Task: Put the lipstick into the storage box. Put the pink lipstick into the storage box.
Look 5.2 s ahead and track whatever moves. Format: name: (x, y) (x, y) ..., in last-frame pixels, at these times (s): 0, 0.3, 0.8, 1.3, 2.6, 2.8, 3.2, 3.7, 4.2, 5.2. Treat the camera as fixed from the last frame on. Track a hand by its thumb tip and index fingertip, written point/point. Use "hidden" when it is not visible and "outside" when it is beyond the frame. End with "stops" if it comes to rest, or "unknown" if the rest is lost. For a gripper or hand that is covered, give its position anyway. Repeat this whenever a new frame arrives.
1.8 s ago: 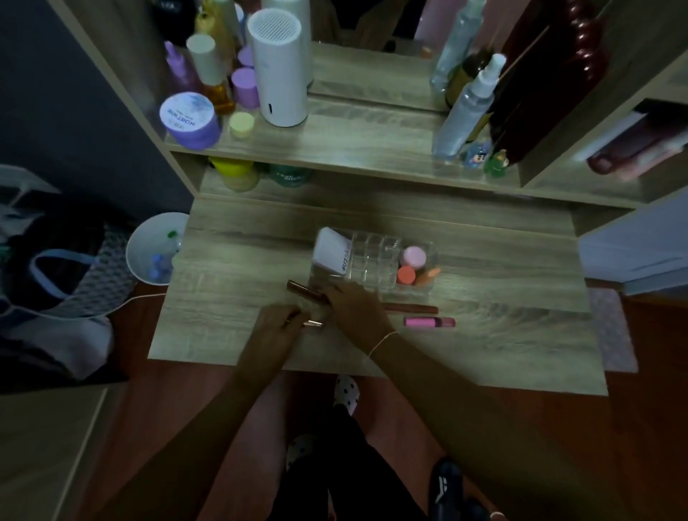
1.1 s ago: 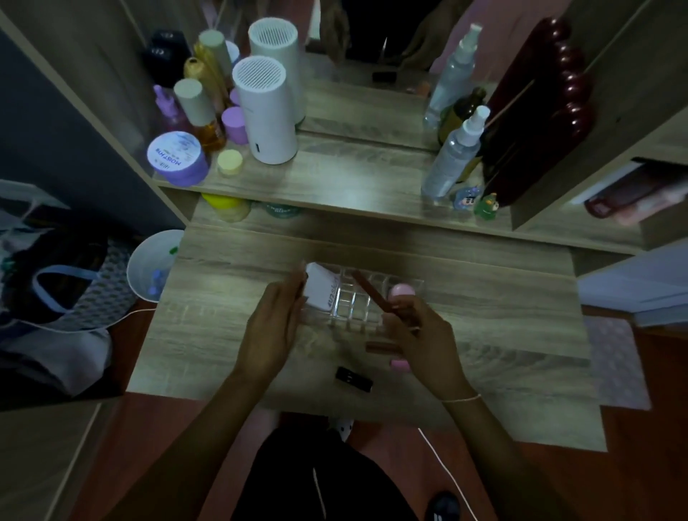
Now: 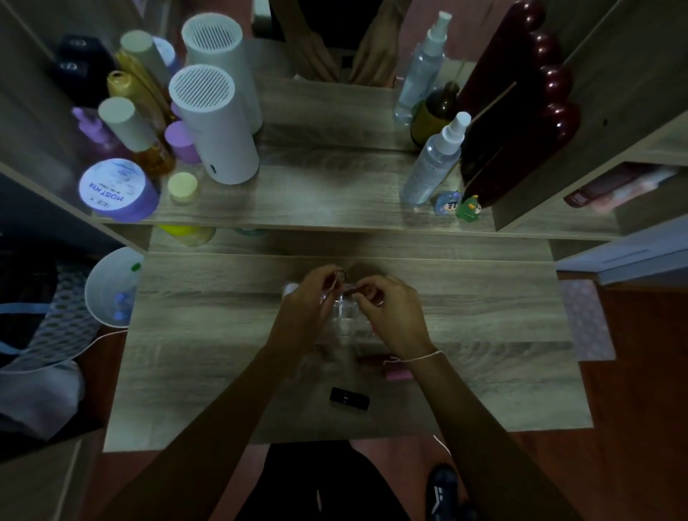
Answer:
bronze metallic lipstick: (358, 289) (359, 288) (381, 262) (377, 277) (348, 286) stops
slim reddish-brown lipstick: (378, 360) (378, 360) (378, 360) (378, 360) (378, 360) (378, 360) (378, 360) (408, 361) (395, 354) (314, 311)
pink lipstick: (401, 375) (401, 375) (401, 375) (401, 375) (401, 375) (401, 375) (401, 375) (413, 373) (455, 384) (371, 293)
left hand: (339, 292)/(335, 273) (338, 296)/(333, 282) (336, 295)/(333, 281) (335, 319)/(330, 301) (336, 365)/(336, 336) (336, 363)/(336, 335) (350, 369)/(353, 345) (390, 371)/(391, 362) (394, 376)/(404, 349) (327, 315)/(325, 294)
right hand: (355, 296)/(355, 284) (352, 288)/(354, 282) (376, 257)/(383, 243) (381, 289)/(383, 273) (351, 297)/(349, 284) (351, 298)/(349, 283) (419, 311)/(424, 292) (427, 383)/(422, 361) (462, 392)/(472, 386) (378, 297)/(377, 283)

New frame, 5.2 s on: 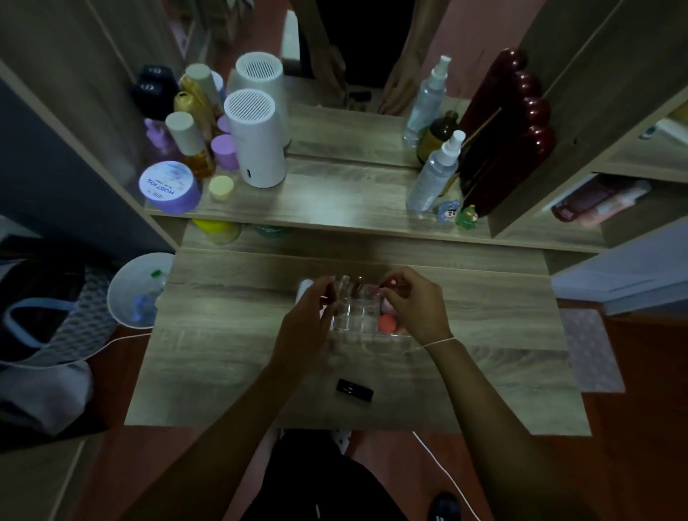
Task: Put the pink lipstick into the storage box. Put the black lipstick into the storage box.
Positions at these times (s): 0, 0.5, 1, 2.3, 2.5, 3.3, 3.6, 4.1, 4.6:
slim reddish-brown lipstick: (327, 299) (332, 297) (346, 296) stops
black lipstick: (355, 390) (355, 390) (355, 390) (353, 387) (357, 386) (375, 310) (368, 307) stops
left hand: (338, 303)/(338, 282) (341, 307)/(343, 292) (346, 307)/(343, 296) (303, 351)/(304, 330) (306, 365)/(297, 337) (310, 362)/(298, 329) stops
right hand: (385, 292)/(384, 279) (371, 295)/(371, 280) (378, 298)/(380, 275) (343, 396)/(340, 365) (351, 393)/(351, 377) (370, 318)/(369, 307) (365, 316)/(365, 301) (367, 311)/(360, 297) (363, 309)/(360, 297)

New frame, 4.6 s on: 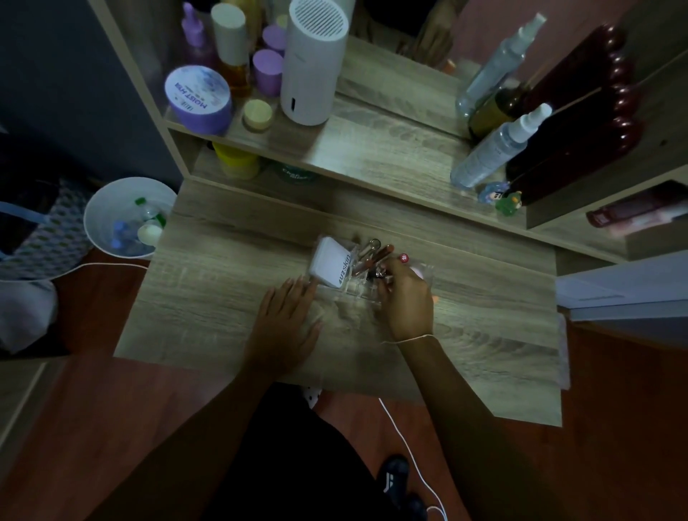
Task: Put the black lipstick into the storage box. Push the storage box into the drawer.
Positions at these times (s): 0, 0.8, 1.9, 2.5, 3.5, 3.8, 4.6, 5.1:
clear acrylic storage box: (368, 279) (368, 279) (367, 279) (373, 280) (461, 285) (476, 283) (482, 279) (482, 279)
black lipstick: (380, 273) (509, 275) stops
left hand: (320, 322)/(312, 282) (366, 290)/(359, 244) (310, 272)/(315, 274) (318, 311)/(309, 276) (420, 314)/(418, 274) (438, 311)/(440, 270) (448, 307)/(450, 267) (441, 325)/(427, 295)
right hand: (384, 278)/(383, 266) (417, 275)/(420, 246) (430, 307)/(426, 299) (430, 309)/(431, 298) (520, 312)/(515, 307) (536, 309)/(529, 306) (544, 303)/(533, 307) (509, 335)/(516, 321)

